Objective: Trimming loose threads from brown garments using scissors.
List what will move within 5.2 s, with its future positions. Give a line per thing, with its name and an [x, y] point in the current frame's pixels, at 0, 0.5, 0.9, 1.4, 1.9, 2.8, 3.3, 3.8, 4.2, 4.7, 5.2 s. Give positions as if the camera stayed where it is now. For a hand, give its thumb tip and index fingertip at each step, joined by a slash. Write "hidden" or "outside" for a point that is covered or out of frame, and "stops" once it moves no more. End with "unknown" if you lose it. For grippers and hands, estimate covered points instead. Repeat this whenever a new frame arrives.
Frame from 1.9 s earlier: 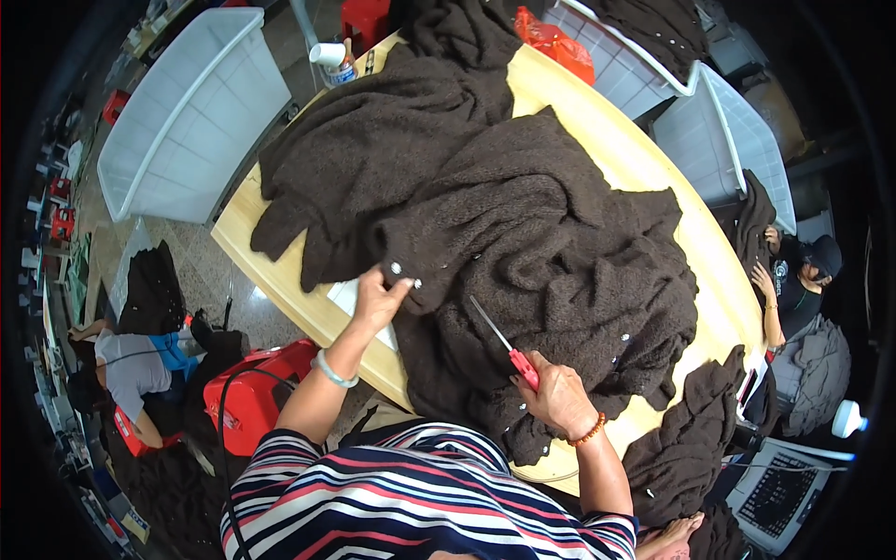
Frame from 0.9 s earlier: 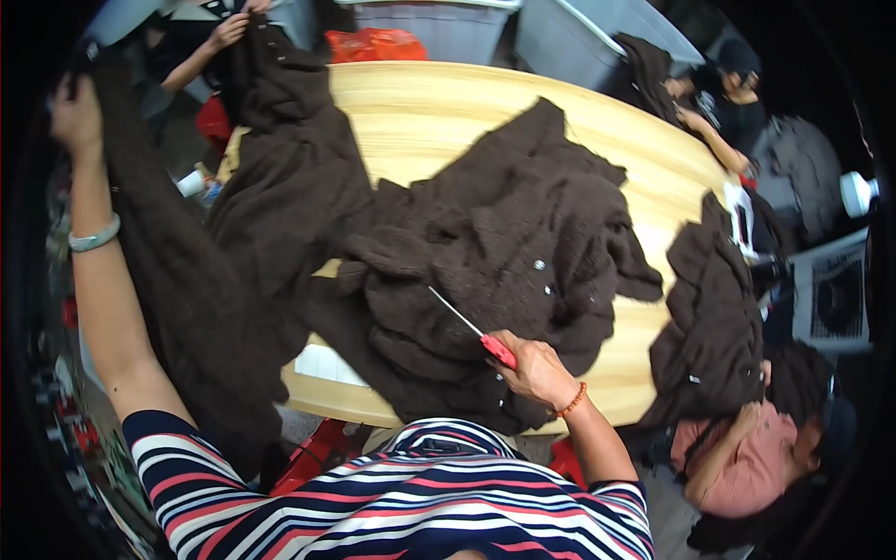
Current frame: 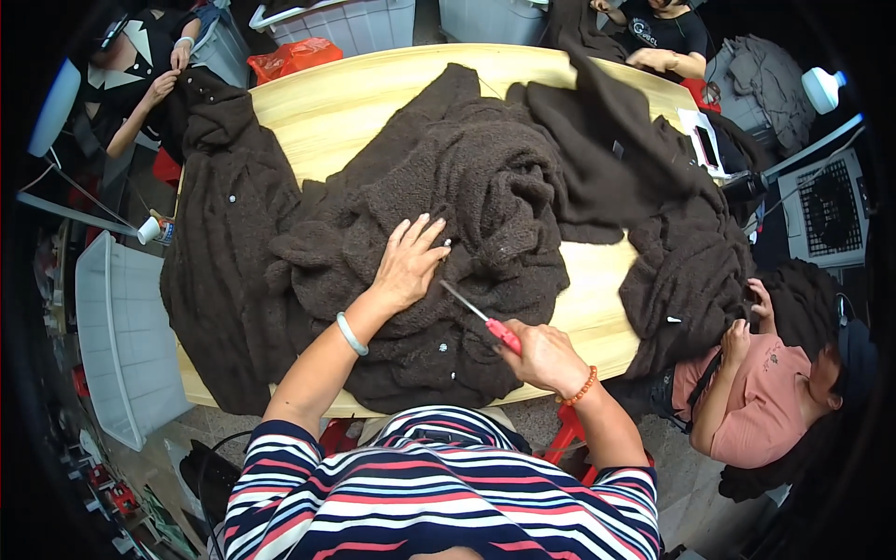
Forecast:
red-handled thread trimmer: [487, 321] [451, 247] [468, 270] [491, 329] [527, 327] [527, 357] [522, 367] [503, 364] [474, 364] [492, 390] [555, 308]
brown knit cardigan: [434, 217] [439, 222] [430, 219] [415, 233] [418, 241] [417, 239] [419, 236] [420, 235] [415, 236] [415, 234] [428, 239]
left hand: [434, 263]/[441, 246] [394, 198]/[400, 202] [332, 225]/[326, 211] [419, 336]/[409, 321] [464, 348]/[458, 328] [466, 346]/[462, 317] [464, 347]/[466, 335] [406, 331]/[404, 306] [402, 340]/[398, 331] [429, 359]/[429, 353] [458, 350]/[456, 342]
right hand: [502, 346]/[508, 333] [451, 280]/[459, 252] [474, 301]/[473, 276] [505, 349]/[505, 332] [534, 349]/[532, 331] [543, 378]/[545, 367] [539, 383]/[540, 373] [527, 380]/[524, 366] [498, 384]/[498, 372] [520, 404]/[518, 388] [558, 328]/[559, 309]

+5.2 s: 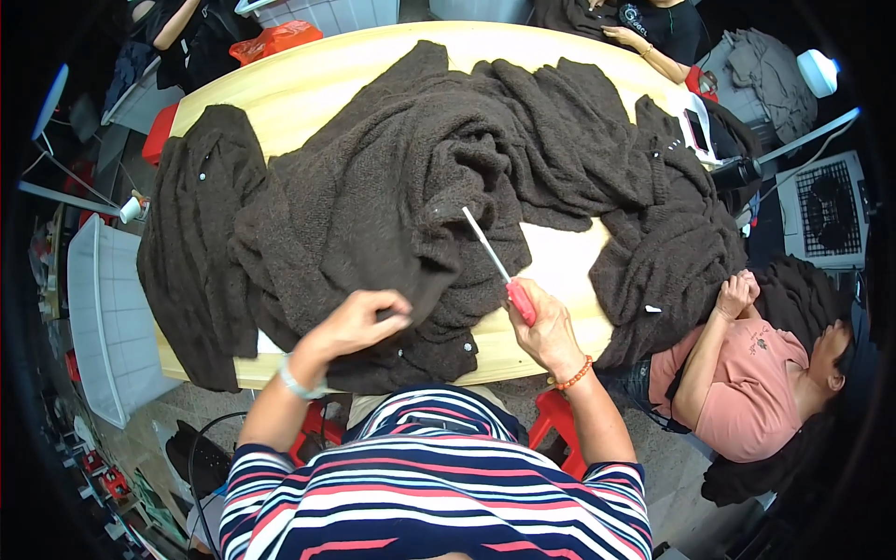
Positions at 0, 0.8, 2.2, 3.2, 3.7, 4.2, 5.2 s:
red-handled thread trimmer: [508, 281] [524, 319] [526, 343] [520, 316] [525, 308] [532, 324] [525, 352]
brown knit cardigan: [385, 210] [389, 223] [399, 210] [387, 217] [389, 212] [389, 210] [381, 230]
left hand: [404, 322]/[403, 314] [423, 307]/[433, 294] [463, 252]/[466, 249] [473, 247]/[473, 251] [471, 256]/[471, 258] [496, 256]/[485, 222] [442, 316]/[441, 278]
right hand: [511, 304]/[512, 283] [529, 341]/[531, 323] [530, 368]/[535, 354] [528, 343]/[535, 335] [528, 336]/[535, 333] [534, 351]/[540, 336] [532, 378]/[538, 364]

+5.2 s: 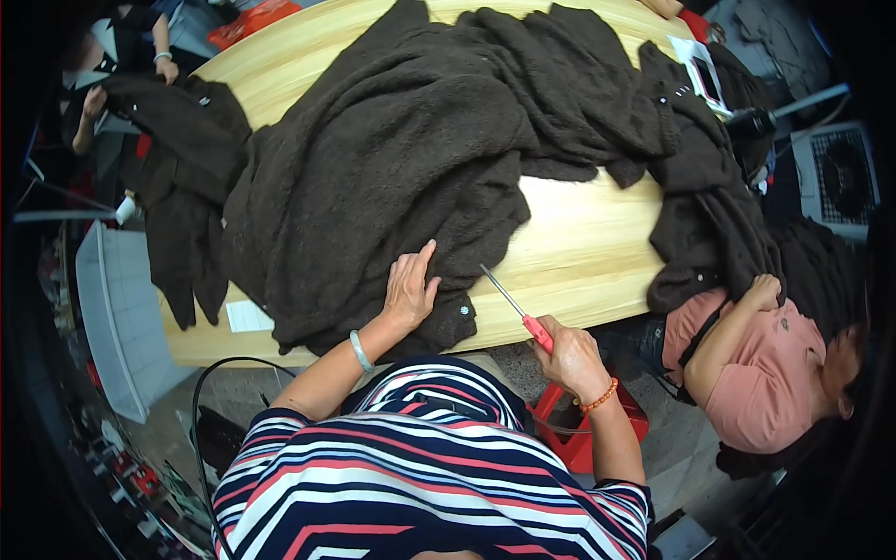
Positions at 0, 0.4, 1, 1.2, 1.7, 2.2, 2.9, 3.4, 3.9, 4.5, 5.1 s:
red-handled thread trimmer: [524, 316] [494, 326] [487, 302] [452, 294] [470, 288] [451, 279] [457, 236] [476, 251] [422, 277] [416, 283] [360, 341]
brown knit cardigan: [371, 196] [390, 189] [384, 171] [383, 172] [224, 208] [96, 299] [189, 227] stops
brown knit cardigan: hidden hidden hidden hidden [366, 129] [366, 129] [366, 129] [365, 141] [372, 139] [372, 145] [368, 162]
left hand: [436, 281]/[431, 240] [421, 254]/[426, 248] [312, 309]/[306, 303] [295, 319]/[296, 313] [51, 354]/[46, 328] unknown
right hand: [533, 345]/[539, 330] [511, 346]/[512, 327] [501, 328]/[496, 309] [480, 318]/[477, 300] [483, 316]/[482, 295] [466, 307]/[469, 292] [460, 262]/[461, 242] [482, 279]/[483, 257] [445, 299]/[446, 284] [436, 309]/[434, 290] [384, 364]/[382, 346]

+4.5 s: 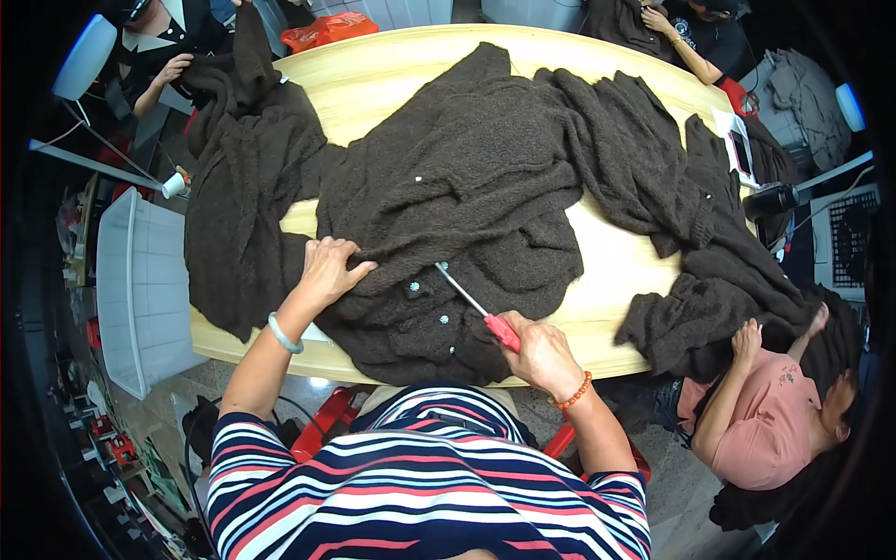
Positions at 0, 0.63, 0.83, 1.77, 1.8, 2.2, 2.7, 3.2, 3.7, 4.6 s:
red-handled thread trimmer: [486, 316] [423, 364] [467, 359] [526, 344] [537, 340] [505, 329] [544, 323] [604, 329] [590, 329] [543, 360]
brown knit cardigan: [455, 182] [452, 198] [449, 197] [440, 233] [447, 238] [444, 231] [428, 221] [479, 224] [472, 207] [460, 227]
left hand: [368, 264]/[354, 253] [387, 288]/[389, 268] [426, 289]/[447, 257] [494, 394]/[494, 386] [498, 414]/[502, 404] [371, 252]/[360, 245] [443, 249]/[449, 245] [477, 299]/[467, 302] [343, 185]/[338, 183] [486, 297]/[496, 282]
right hand: [501, 342]/[501, 325] [445, 387]/[445, 370] [467, 389]/[470, 367] [519, 372]/[519, 353] [526, 368]/[526, 349] [498, 355]/[502, 337] [536, 350]/[541, 330] [604, 351]/[607, 332] [595, 353]/[596, 335] [558, 383]/[559, 373]

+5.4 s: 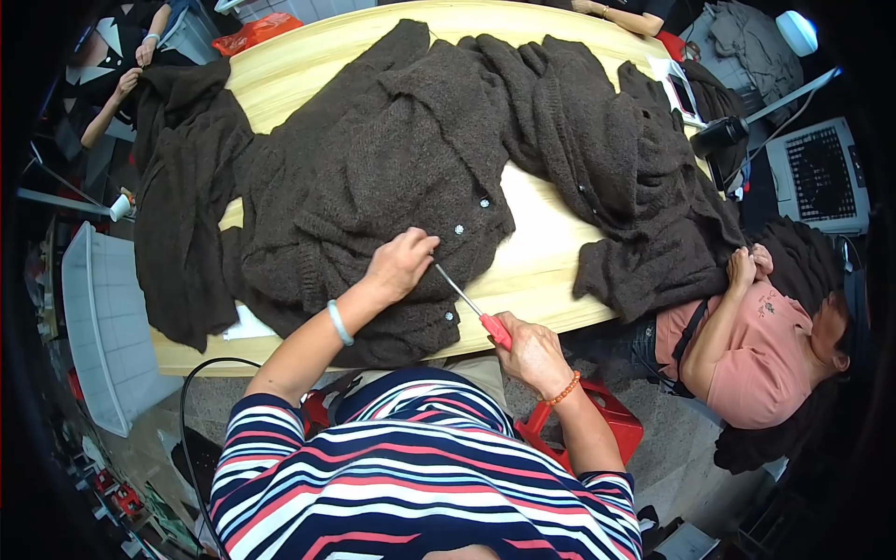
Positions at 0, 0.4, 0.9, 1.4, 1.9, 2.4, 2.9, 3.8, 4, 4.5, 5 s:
red-handled thread trimmer: [480, 315] [476, 319] [504, 301] [534, 276] [533, 276] [529, 284] [507, 305] [475, 326] [458, 340] [509, 209] [665, 240]
brown knit cardigan: [385, 196] [380, 188] [379, 185] [382, 183] [381, 182] [378, 183] [374, 190] [383, 192] [388, 192] [563, 228] [630, 288]
left hand: [430, 259]/[434, 244] [420, 255]/[424, 251] [441, 229]/[442, 222] [478, 215]/[472, 210] [470, 228]/[467, 222] [458, 231]/[458, 216] [439, 247]/[439, 242] [339, 280]/[310, 264] [349, 277]/[333, 264] [513, 509]/[523, 501] [651, 255]/[678, 195]
right hand: [497, 340]/[498, 324] [497, 345]/[500, 337] [527, 325]/[526, 314] [549, 298]/[551, 291] [546, 301]/[550, 297] [542, 310]/[545, 302] [528, 325]/[530, 318] [503, 347]/[493, 328] [487, 353]/[484, 340] [576, 279]/[546, 258] [644, 314]/[675, 287]

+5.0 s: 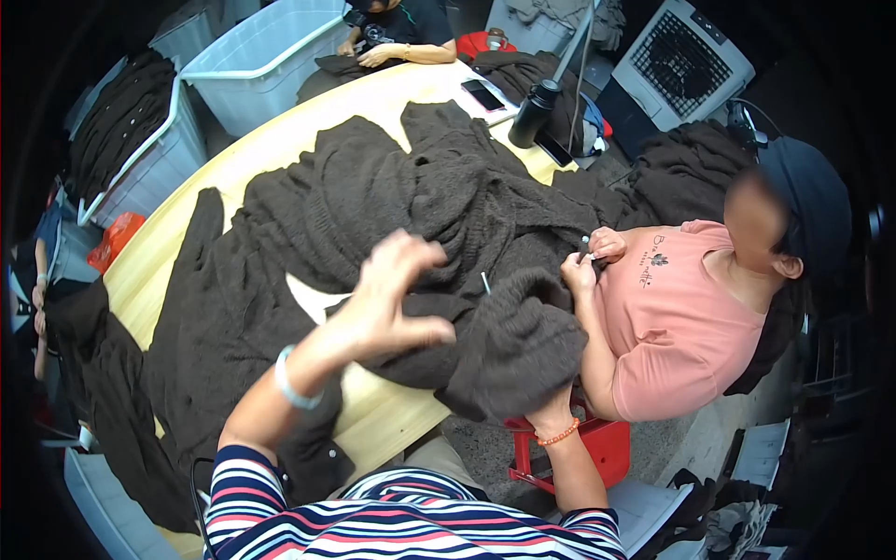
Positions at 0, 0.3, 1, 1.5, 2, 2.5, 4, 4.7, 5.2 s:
red-handled thread trimmer: [487, 286] [518, 265] [583, 220] [472, 216] [430, 324] [463, 291] [367, 378] [280, 381] [250, 376]
brown knit cardigan: [497, 336] [489, 309] [507, 297] [503, 280] stops
brown knit cardigan: [385, 203] [400, 208] [268, 240] [182, 383] [213, 345] [213, 345] hidden hidden hidden
brown knit cardigan: hidden hidden [339, 205] [339, 205] [339, 205] [316, 194] [193, 372] [207, 388] [204, 392]
left hand: [443, 339]/[442, 257] [436, 253]/[422, 180] [176, 245]/[156, 217] [160, 427]/[129, 391] [381, 285]/[386, 224] [278, 209]/[283, 182] [87, 287]/[80, 284] [209, 340]/[199, 333] [212, 349]/[208, 345]
right hand: [503, 370]/[522, 327] [507, 328]/[523, 295] [573, 236]/[588, 218] [473, 241]/[477, 216] [440, 344]/[435, 316] [469, 314]/[468, 293] [373, 395]/[373, 380] [300, 397]/[304, 387] [270, 389]/[281, 379]

